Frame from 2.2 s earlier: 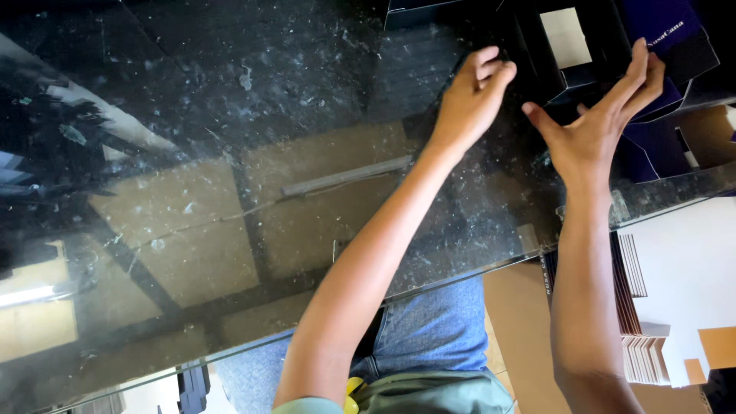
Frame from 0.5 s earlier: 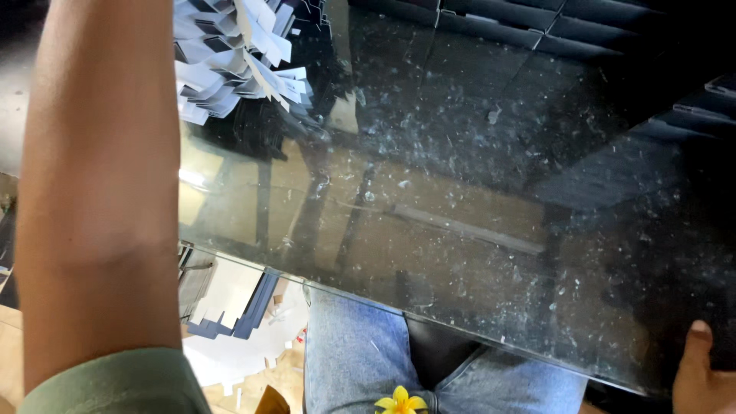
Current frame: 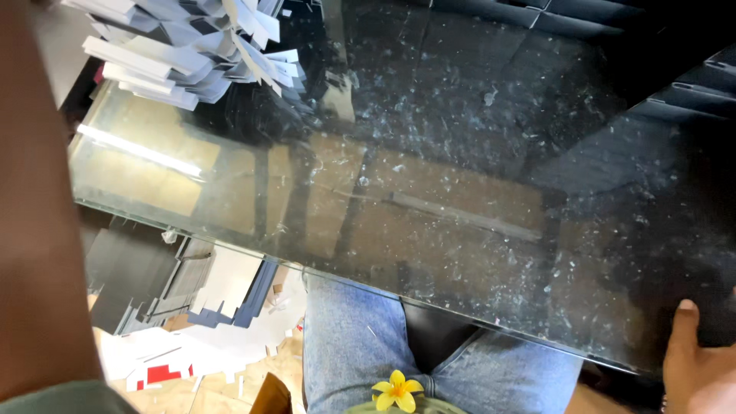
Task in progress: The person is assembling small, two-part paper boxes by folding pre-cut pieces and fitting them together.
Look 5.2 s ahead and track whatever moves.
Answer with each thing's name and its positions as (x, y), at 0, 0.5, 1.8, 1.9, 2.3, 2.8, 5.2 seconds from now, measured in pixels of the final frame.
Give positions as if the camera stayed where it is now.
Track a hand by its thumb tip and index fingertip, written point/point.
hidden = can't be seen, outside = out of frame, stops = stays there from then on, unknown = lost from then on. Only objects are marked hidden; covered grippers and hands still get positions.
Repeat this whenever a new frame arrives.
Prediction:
black-and-white die-cut box blank: hidden hidden (477, 234) (502, 247) (532, 259) (503, 264) (564, 238)
black-and-white die-cut box blank: hidden hidden (207, 213) (212, 211) (230, 203) (185, 218) (185, 218)

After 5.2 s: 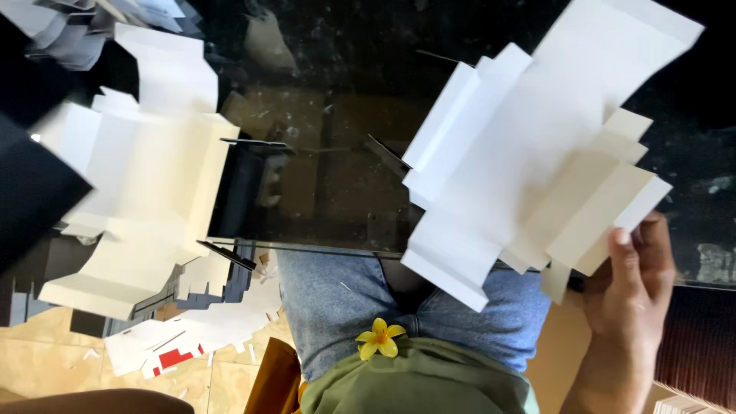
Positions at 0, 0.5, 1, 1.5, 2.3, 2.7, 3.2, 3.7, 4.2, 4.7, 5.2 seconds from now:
black-and-white die-cut box blank: (529, 155) (489, 169) (486, 165) (485, 183) (462, 201) (504, 224) (502, 215) (499, 217) (500, 216) (501, 224) (500, 226)
black-and-white die-cut box blank: hidden (189, 130) (183, 147) stops
right hand: (620, 231)/(623, 211) (601, 237)/(599, 219) (583, 231)/(580, 219) (542, 260)/(545, 248) (585, 239)/(582, 208) (559, 245)/(549, 215) (541, 235)/(546, 177) (537, 236)/(547, 164) (537, 233)/(518, 170) (547, 206)/(565, 155) (557, 174)/(535, 156)

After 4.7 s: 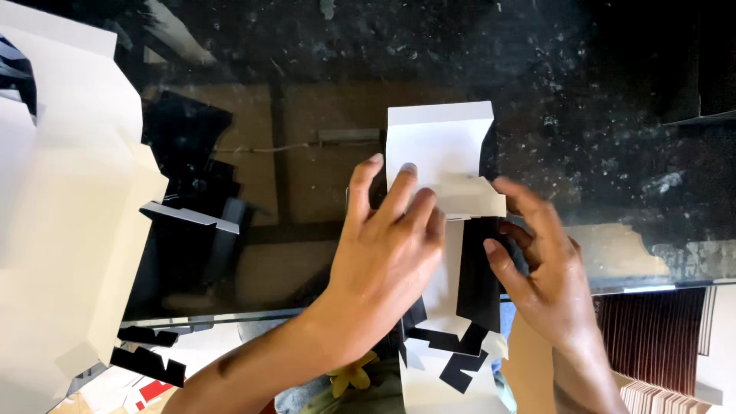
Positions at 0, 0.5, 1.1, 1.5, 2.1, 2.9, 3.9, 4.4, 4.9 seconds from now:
black-and-white die-cut box blank: (446, 270) (444, 276) (440, 276) (436, 278) (441, 281) (449, 297) (447, 302) (453, 302) (446, 299)
left hand: (416, 212)/(421, 226) (416, 209)/(420, 230) (418, 217)/(428, 209) (425, 233)/(409, 205) (411, 225)/(407, 191) (398, 242)/(401, 240) (435, 262)/(446, 215) (436, 232)/(448, 217) (432, 251)/(432, 203)
right hand: (493, 243)/(508, 183) (499, 216)/(475, 188) (469, 226)/(457, 214) (468, 225)/(456, 215) (469, 228)/(456, 220) (463, 219)/(476, 214) (472, 260)/(463, 220) (477, 240)/(468, 211) (461, 238)/(456, 206)

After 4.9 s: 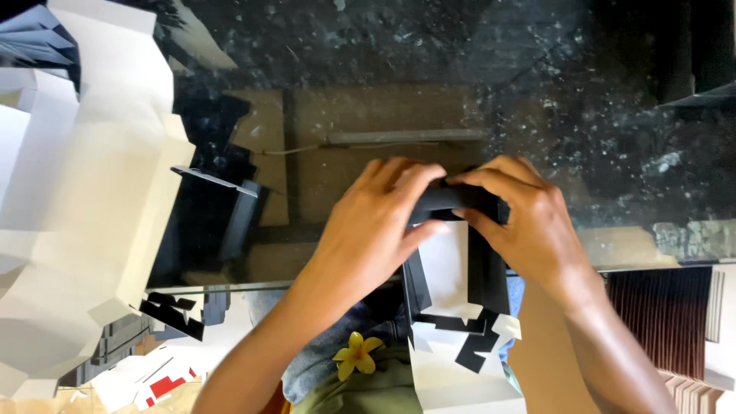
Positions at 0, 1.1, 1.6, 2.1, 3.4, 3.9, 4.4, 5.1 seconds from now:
black-and-white die-cut box blank: (446, 267) (428, 279) (421, 277) (412, 261) (422, 246) (414, 226) (416, 222) (420, 215)
left hand: (432, 221)/(431, 175) (401, 224)/(410, 193) (429, 213)/(425, 177) (404, 196)/(413, 160) (470, 185)/(488, 168) (428, 294)/(442, 236) (378, 250)/(387, 263) (438, 302)/(436, 261)
right hand: (460, 210)/(454, 178) (430, 221)/(424, 185) (441, 213)/(440, 174) (491, 214)/(463, 180) (482, 242)/(464, 216) (496, 242)/(460, 207) (469, 276)/(470, 252) (462, 303)/(454, 280)

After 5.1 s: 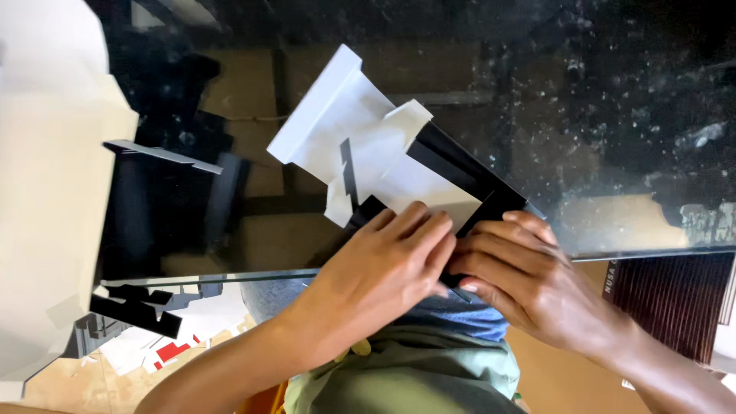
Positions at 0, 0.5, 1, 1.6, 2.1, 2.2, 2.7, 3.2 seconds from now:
left hand: (438, 288)/(437, 247) (437, 239)/(430, 243) (427, 249)/(431, 247) (412, 236)/(421, 258) (427, 243)/(428, 266) (424, 245)/(425, 262) (433, 261)/(435, 260) (435, 257)/(438, 264)
right hand: (464, 292)/(456, 266) (448, 290)/(456, 261) (451, 291)/(461, 248) (447, 292)/(457, 259) (449, 284)/(450, 264) (447, 284)/(448, 264) (452, 297)/(466, 263) (451, 293)/(463, 261)

